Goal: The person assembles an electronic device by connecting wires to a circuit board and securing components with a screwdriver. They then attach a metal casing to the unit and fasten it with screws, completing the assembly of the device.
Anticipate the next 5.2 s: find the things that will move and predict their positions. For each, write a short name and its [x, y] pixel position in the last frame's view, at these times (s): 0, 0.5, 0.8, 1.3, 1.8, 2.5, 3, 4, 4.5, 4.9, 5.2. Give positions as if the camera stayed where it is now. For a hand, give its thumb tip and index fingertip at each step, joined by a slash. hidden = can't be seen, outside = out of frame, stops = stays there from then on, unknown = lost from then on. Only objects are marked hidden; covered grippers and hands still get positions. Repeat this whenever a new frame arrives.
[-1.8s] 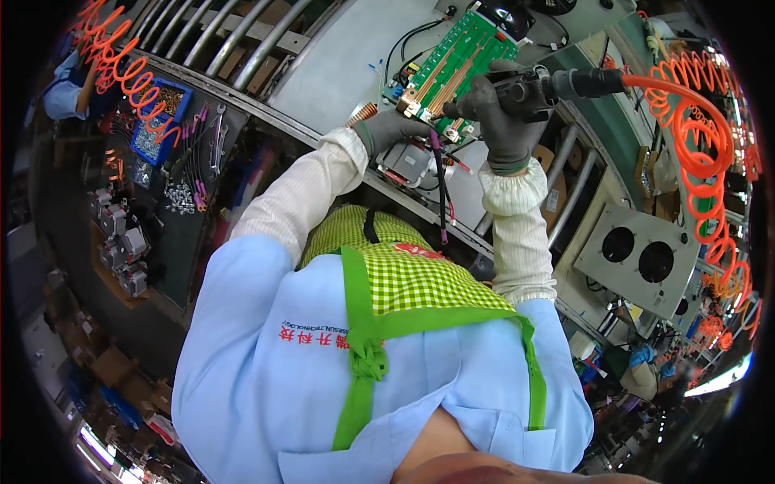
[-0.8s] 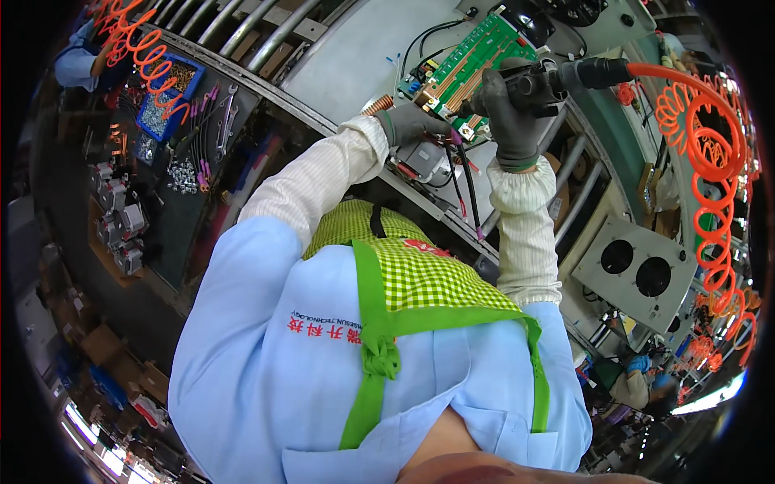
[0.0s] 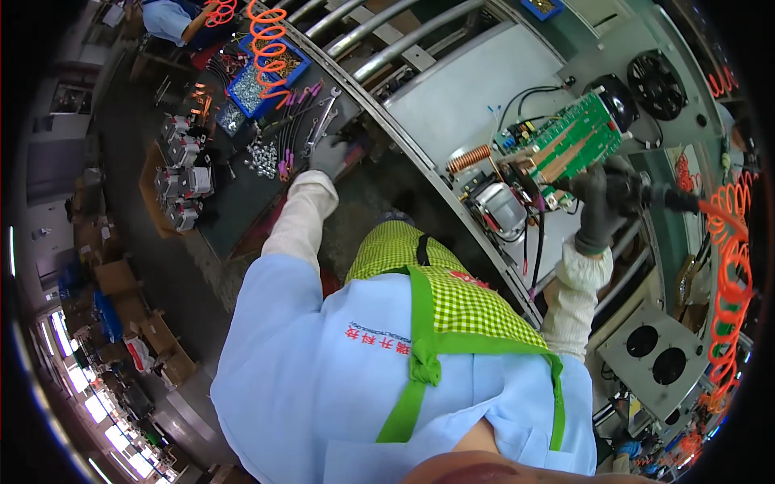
black pneumatic screwdriver with orange coiled hose: [627, 194] [617, 191] [613, 179] [622, 194] [617, 164] [650, 201] [656, 204] [672, 221] [564, 252] [556, 256] [556, 256]
left hand: [345, 147]/[340, 142] [328, 145]/[313, 141] [320, 142]/[312, 139] [320, 138]/[317, 134] [339, 119]/[346, 109] [519, 186]/[512, 194] [517, 190]/[517, 190] [513, 186]/[506, 191] [350, 182]/[351, 181] [297, 167]/[294, 158] [289, 160]/[281, 156]
right hand: [592, 169]/[610, 159] [620, 195]/[627, 188] [619, 193]/[627, 186] [622, 201]/[619, 194] [595, 182]/[613, 181] [582, 183]/[605, 175] [586, 178]/[602, 174] [616, 194]/[632, 187] [551, 248]/[554, 249] [545, 245]/[553, 248] [526, 280]/[534, 280]

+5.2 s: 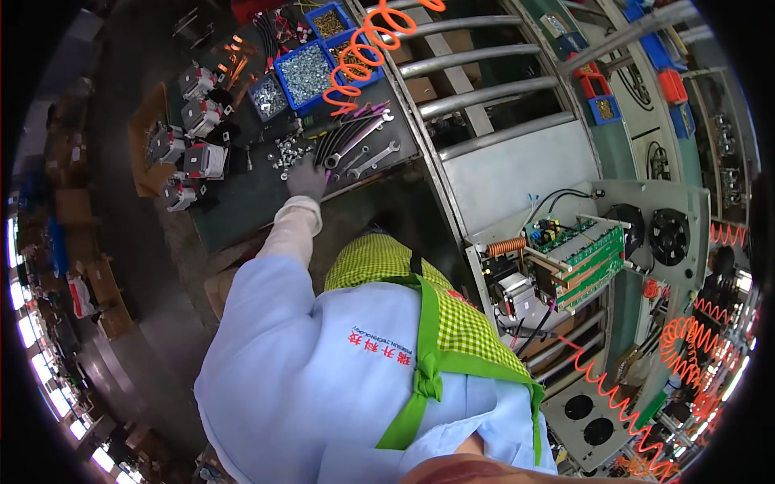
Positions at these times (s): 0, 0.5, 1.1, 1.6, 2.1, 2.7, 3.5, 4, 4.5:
thick black cable with purple ends: [539, 329] [539, 329] [539, 329] [522, 323] [509, 314] [494, 296] [480, 279] [481, 262] [472, 240]
small silver bolt: hidden hidden [472, 282] [538, 365] hidden hidden hidden hidden hidden
left hand: [319, 168]/[310, 159] [319, 152]/[310, 148] [465, 286]/[480, 277] [522, 345]/[508, 348] [491, 358]/[489, 355] [485, 337]/[495, 331] [483, 319]/[494, 316] [487, 310]/[495, 301] [483, 291]/[487, 275]
right hand: [498, 341]/[503, 341] [457, 329]/[460, 327] [497, 296]/[486, 280] [532, 366]/[536, 355] [491, 326]/[485, 319] [500, 314]/[497, 302] [496, 309]/[494, 300] [481, 295]/[479, 285] [478, 280]/[474, 273]

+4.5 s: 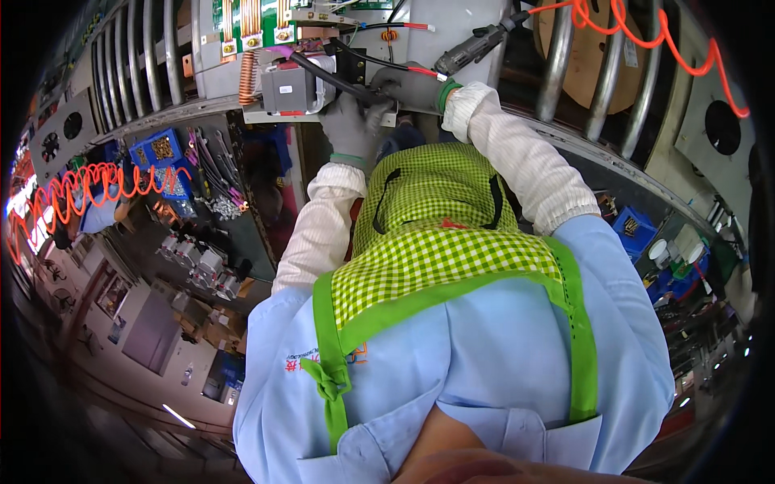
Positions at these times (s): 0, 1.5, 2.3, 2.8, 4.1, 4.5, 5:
right-angle pneumatic driver with orange coiled hose: hidden hidden hidden hidden [304, 116] [465, 150] [473, 152]
thick black cable with purple ends: [329, 79] [321, 66] [312, 68] stops
left hand: [389, 102]/[365, 89] [380, 92]/[352, 83] [270, 157]/[252, 151] [208, 169]/[202, 165] [259, 211]/[265, 176] [433, 206]/[458, 180] [474, 202]/[491, 182]
right hand: [384, 93]/[377, 90] [372, 89]/[367, 83] [444, 74]/[449, 66] [406, 76]/[422, 74] [306, 210]/[299, 180] [478, 231]/[490, 204] [478, 220]/[496, 191]

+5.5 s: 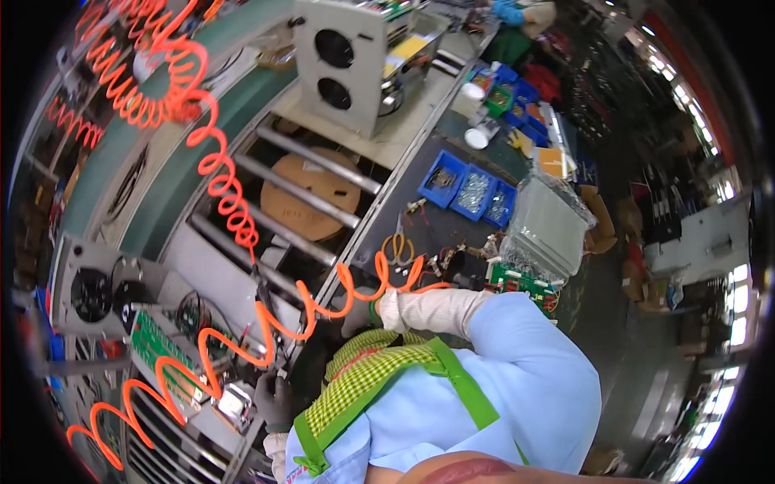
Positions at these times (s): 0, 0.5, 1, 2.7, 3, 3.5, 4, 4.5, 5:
right-angle pneumatic driver with orange coiled hose: [354, 312] [295, 300] [268, 313] [266, 323] [269, 316] [234, 276] [125, 338] [173, 466] [188, 422]
left hand: [279, 379]/[273, 373] [274, 386]/[259, 386] [282, 359]/[262, 370] [278, 354]/[261, 366] [282, 352]/[264, 357] [301, 349]/[273, 345] [111, 445]/[104, 401] [186, 438]/[191, 419] [185, 420]/[190, 410]
right hand: [342, 336]/[340, 320] [308, 310]/[295, 295] [283, 318]/[269, 307] [273, 322]/[263, 317] [272, 326]/[270, 320] [231, 296]/[230, 288] [188, 396]/[183, 382] [195, 455]/[206, 455] [209, 454]/[206, 438]

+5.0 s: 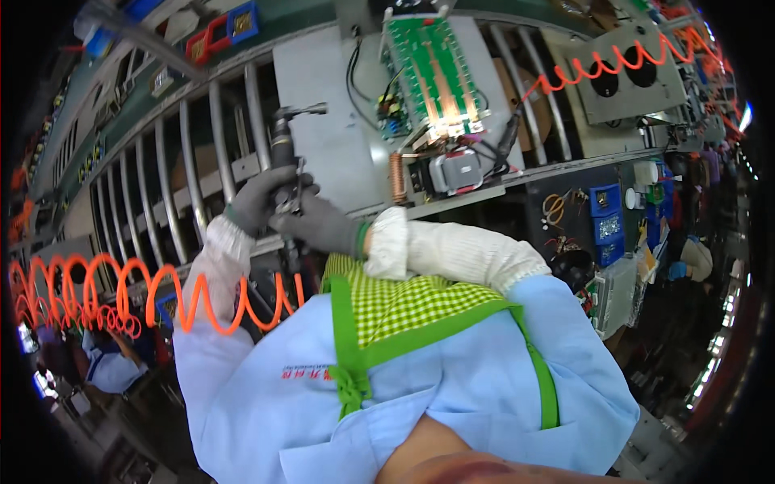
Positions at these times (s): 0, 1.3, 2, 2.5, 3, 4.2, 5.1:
right-angle pneumatic driver with orange coiled hose: [286, 175] [352, 190] [352, 186] [353, 186] [351, 187] [226, 296] [226, 343]
left hand: [287, 170]/[300, 164] [353, 203]/[365, 196] [361, 200]/[355, 199] [359, 200]/[353, 198] [359, 199]/[356, 197] [202, 301]/[208, 296] [223, 356]/[218, 344]
right hand: [279, 230]/[283, 210] [421, 216]/[419, 216] [418, 217]/[417, 220] [416, 222]/[416, 221] [421, 216]/[419, 218] [440, 187]/[434, 198] [456, 177]/[452, 194]

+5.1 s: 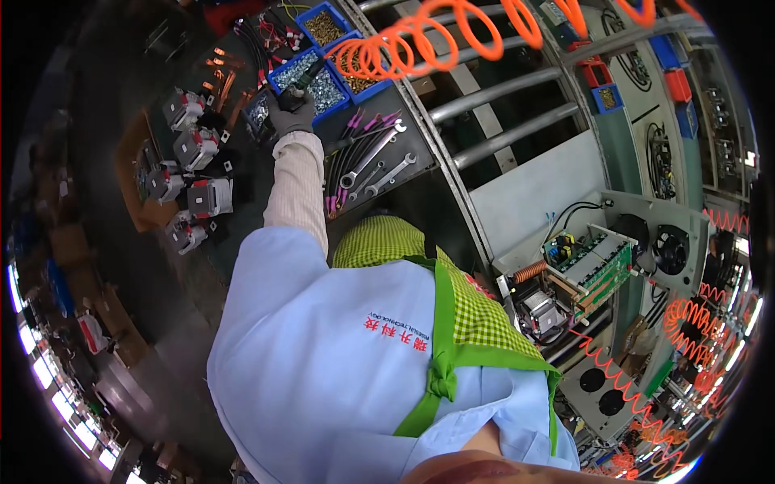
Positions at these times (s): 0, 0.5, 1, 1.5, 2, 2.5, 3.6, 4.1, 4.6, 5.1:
long silver combination wrench: [373, 152] [382, 146] [363, 145] [456, 216] [551, 304] [510, 235] [499, 254] [489, 249] [475, 244] [499, 258]
left hand: [270, 97]/[287, 90] [369, 170]/[358, 158] [347, 159]/[351, 160] [482, 255]/[475, 248] [546, 315]/[542, 312] [509, 232]/[505, 224] [494, 245]/[500, 244] [480, 236]/[493, 242] [464, 231]/[475, 237] [493, 254]/[497, 250]
right hand: [507, 301]/[492, 302] [507, 295]/[495, 297] [474, 304]/[469, 305] [481, 269]/[491, 257] [546, 332]/[558, 323] [498, 333]/[502, 331] [484, 300]/[506, 293] [482, 298]/[504, 292] stops

